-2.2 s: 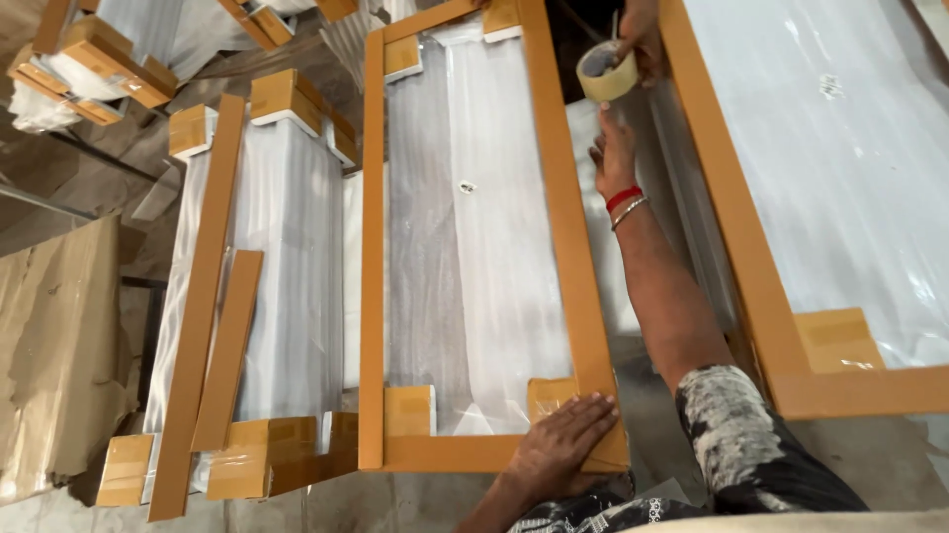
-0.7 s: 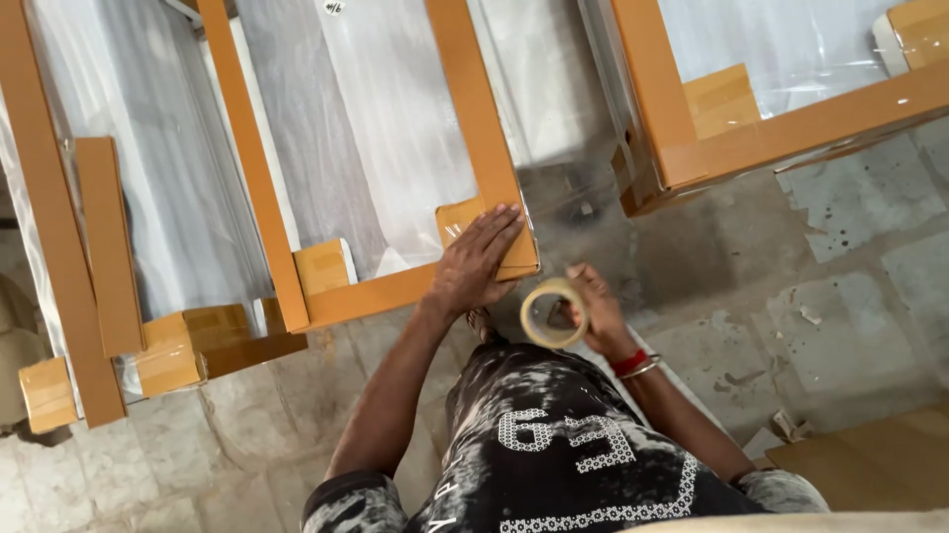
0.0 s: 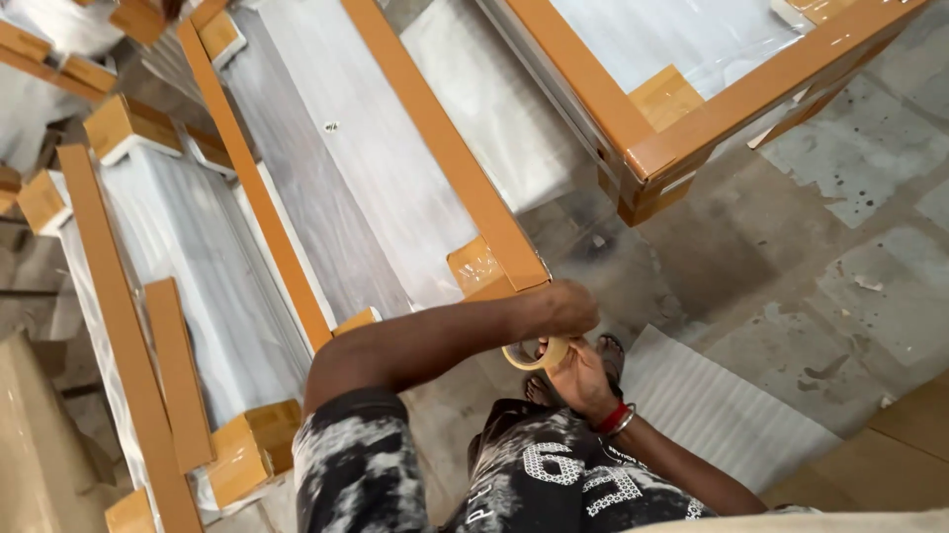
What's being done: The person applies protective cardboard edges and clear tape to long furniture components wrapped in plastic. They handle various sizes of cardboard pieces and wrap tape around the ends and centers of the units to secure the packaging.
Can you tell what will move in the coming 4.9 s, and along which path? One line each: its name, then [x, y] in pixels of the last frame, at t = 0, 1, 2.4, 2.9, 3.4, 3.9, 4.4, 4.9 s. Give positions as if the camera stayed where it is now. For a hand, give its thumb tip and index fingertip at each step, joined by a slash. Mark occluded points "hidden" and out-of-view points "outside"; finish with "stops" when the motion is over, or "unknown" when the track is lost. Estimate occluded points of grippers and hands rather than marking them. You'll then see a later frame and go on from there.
roll of clear tape: [534, 352] [505, 382] [486, 374] [326, 383] [315, 390] [332, 374] [429, 293] [513, 285]
left hand: [565, 328]/[564, 321] [544, 349]/[546, 340] [492, 367]/[480, 345] [328, 385]/[343, 391] [392, 360]/[403, 361] [410, 388]/[380, 367] [270, 370]/[279, 369] [269, 366]/[262, 398]
right hand: [568, 330]/[553, 324] [528, 363]/[519, 358] [493, 400]/[484, 329] [345, 388]/[323, 364] [318, 391]/[309, 377] [337, 374]/[340, 353] [422, 307]/[436, 286] [496, 266]/[519, 272]

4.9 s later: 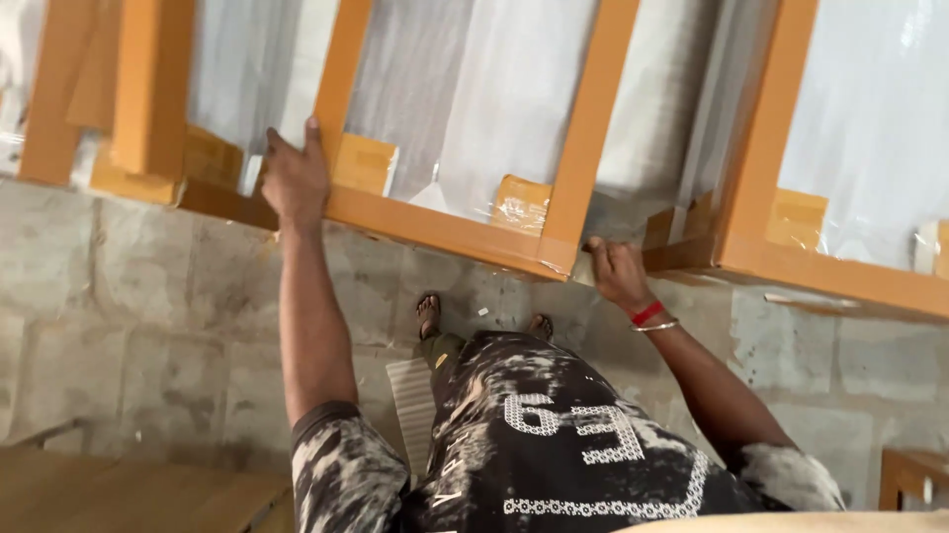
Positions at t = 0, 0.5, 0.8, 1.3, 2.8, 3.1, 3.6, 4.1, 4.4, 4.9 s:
roll of clear tape: [584, 266] [584, 272] [588, 280] [545, 264] [620, 345] [623, 348] [603, 368] [586, 379] [545, 351] [434, 269]
left hand: [313, 121]/[267, 136] [594, 300]/[568, 245] [557, 302]/[573, 254] [524, 301]/[534, 261] [505, 271]/[519, 247] [497, 267]/[501, 245] [501, 257]/[529, 228] [420, 240]/[410, 198] [407, 238]/[383, 184] [382, 247]/[380, 221]
right hand: [586, 240]/[589, 258] [589, 240]/[582, 255] [599, 282]/[588, 273] [541, 263]/[533, 249] [618, 325]/[610, 325] [623, 328]/[613, 326] [593, 350]/[585, 349] [574, 356]/[569, 354] [529, 336]/[524, 331] [432, 295]/[423, 258]

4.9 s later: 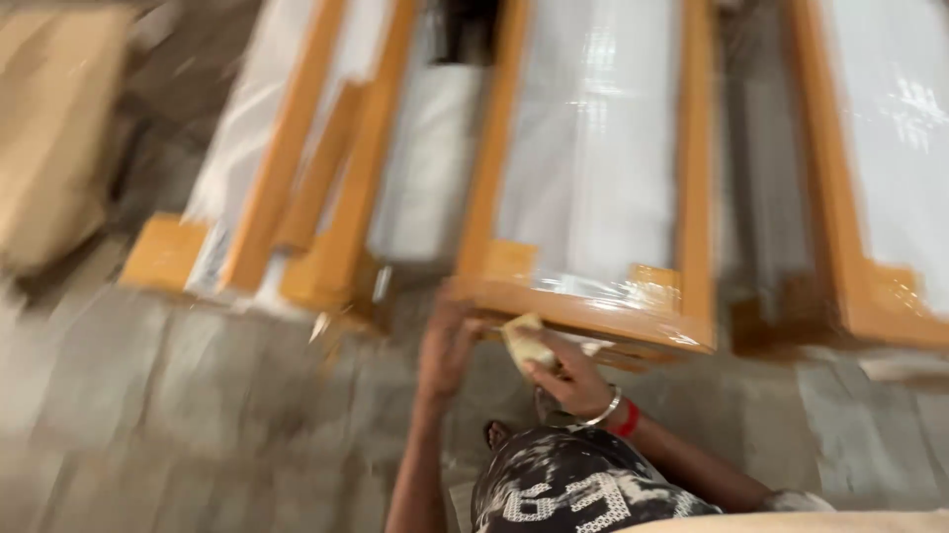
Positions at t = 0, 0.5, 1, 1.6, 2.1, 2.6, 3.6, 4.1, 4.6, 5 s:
roll of clear tape: [528, 345] [404, 329] [401, 311] [412, 319] [425, 304] [426, 314] [310, 383] [288, 354] [281, 351] [277, 336]
long orange cardboard edge protector: [285, 141] [285, 141] [285, 141] [285, 141] [285, 141] [285, 141] [285, 141] [334, 149] [308, 149] [289, 159]
left hand: [481, 326]/[478, 303] [386, 338]/[385, 342] [348, 329]/[361, 318] [494, 248]/[445, 201] [497, 240]/[463, 175] [492, 253]/[462, 187] [350, 281]/[300, 248] [376, 302]/[360, 256] [366, 301]/[355, 257] [363, 310]/[351, 268]
right hand: [527, 368]/[517, 335] [421, 362]/[422, 278] [410, 353]/[426, 272] [477, 320]/[492, 292] [468, 294]/[488, 260] [469, 293]/[487, 256] [423, 289]/[426, 248] [343, 280]/[340, 254] [350, 283]/[350, 262] [355, 284]/[354, 267]

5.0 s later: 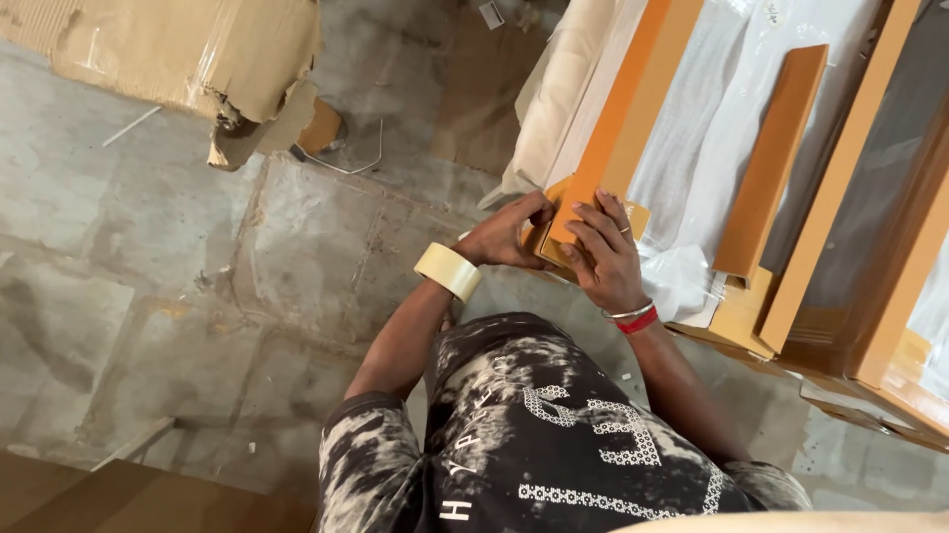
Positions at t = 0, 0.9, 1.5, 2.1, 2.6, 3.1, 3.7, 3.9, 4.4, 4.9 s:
roll of clear tape: [446, 271] [463, 302] [471, 303] [469, 306] [486, 313] [501, 318] stops
long orange cardboard edge protector: [630, 111] [643, 90] [651, 89] [640, 96] [607, 80] [623, 23] [632, 14] [636, 11] [644, 12] [648, 25]
left hand: [549, 268]/[547, 220] [573, 277]/[557, 206] [565, 267]/[547, 205] [570, 268]/[551, 214] [571, 239]/[559, 196] [565, 234]/[560, 203] [555, 232]/[550, 204] [548, 231]/[543, 204] [552, 233]/[544, 204] [541, 233]/[533, 205]
right hand: [563, 245]/[568, 227] [552, 238]/[554, 224] [561, 235]/[563, 225] [548, 240]/[553, 211] [646, 209]/[658, 190] [719, 206]/[723, 196] [755, 162]/[751, 154] [764, 161]/[755, 154] [771, 157]/[759, 151] [718, 93]/[735, 104]

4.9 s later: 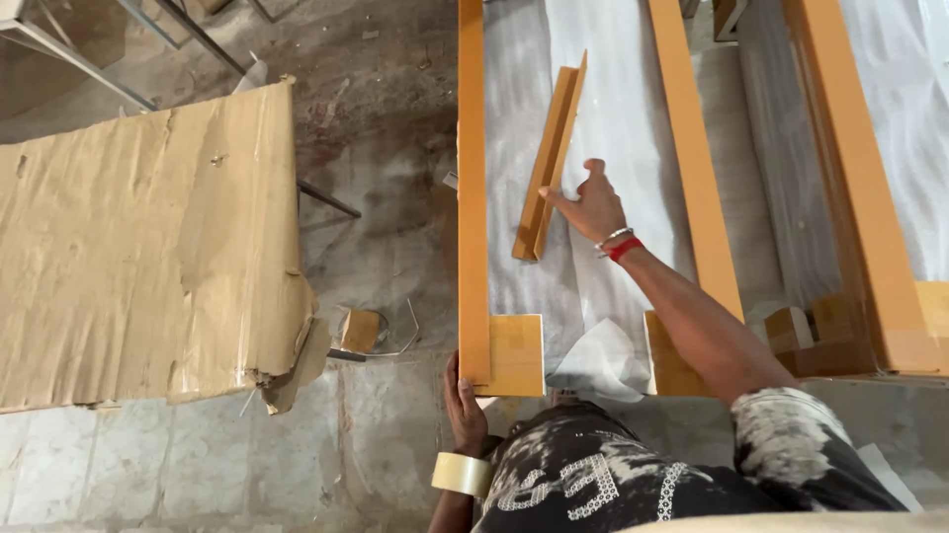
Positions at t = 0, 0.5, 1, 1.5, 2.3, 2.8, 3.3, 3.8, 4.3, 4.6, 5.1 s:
roll of clear tape: [461, 474] [444, 480] [423, 508] [419, 511] [438, 517] [453, 495] [468, 489] [444, 454] [428, 442] [610, 334] [738, 363]
short orange cardboard edge protector: [550, 160] [518, 302] [642, 471] [597, 412] [616, 390] [629, 372] [627, 370] [629, 362] [638, 378] [643, 370] [711, 394]
long orange cardboard edge protector: [472, 178] [597, 115] stops
left hand: [463, 378]/[459, 353] [450, 357]/[421, 318] [495, 426]/[500, 408] [474, 395]/[473, 397] [500, 408]/[496, 390] [512, 386]/[503, 366] [515, 372]/[477, 361] [514, 374]/[490, 327] [543, 391]/[533, 339] [749, 367]/[753, 340] [848, 438]/[852, 429]
right hand: [543, 192]/[581, 178] [586, 344]/[561, 306] [763, 449]/[709, 434] [736, 442]/[729, 415] [741, 389]/[750, 370] [743, 375]/[770, 365] [740, 376]/[773, 365] [741, 363]/[774, 334] [726, 382]/[757, 357] [709, 381]/[739, 404] [761, 399]/[800, 409]

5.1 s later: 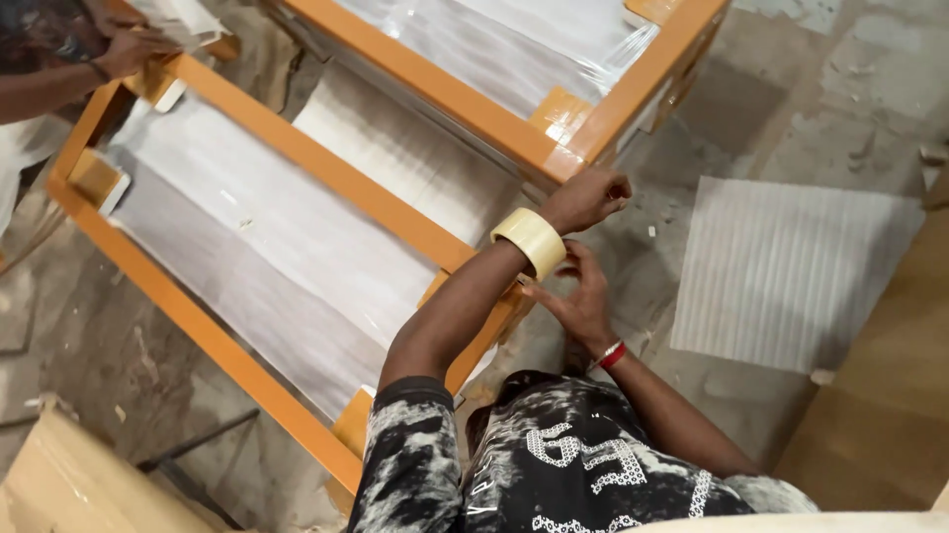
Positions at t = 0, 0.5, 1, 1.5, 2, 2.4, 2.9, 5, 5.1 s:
roll of clear tape: [529, 241] [557, 217] [567, 251] [570, 306] [578, 307] [579, 303] [572, 305] [429, 448] [431, 441]
short orange cardboard edge protector: [482, 341] [470, 364] stops
left hand: [627, 202]/[625, 192] [532, 238]/[547, 231] [553, 213]/[546, 215] [440, 171]/[441, 168] [507, 235]/[489, 241] [506, 232]/[490, 233] [568, 245]/[537, 260] unknown
right hand: [529, 283]/[559, 252] [539, 256]/[567, 235] [558, 270]/[590, 236] [595, 276]/[578, 276] [597, 275]/[580, 276] [598, 270]/[581, 273] [599, 269]/[582, 272] [467, 446]/[458, 442] [469, 445]/[460, 440]

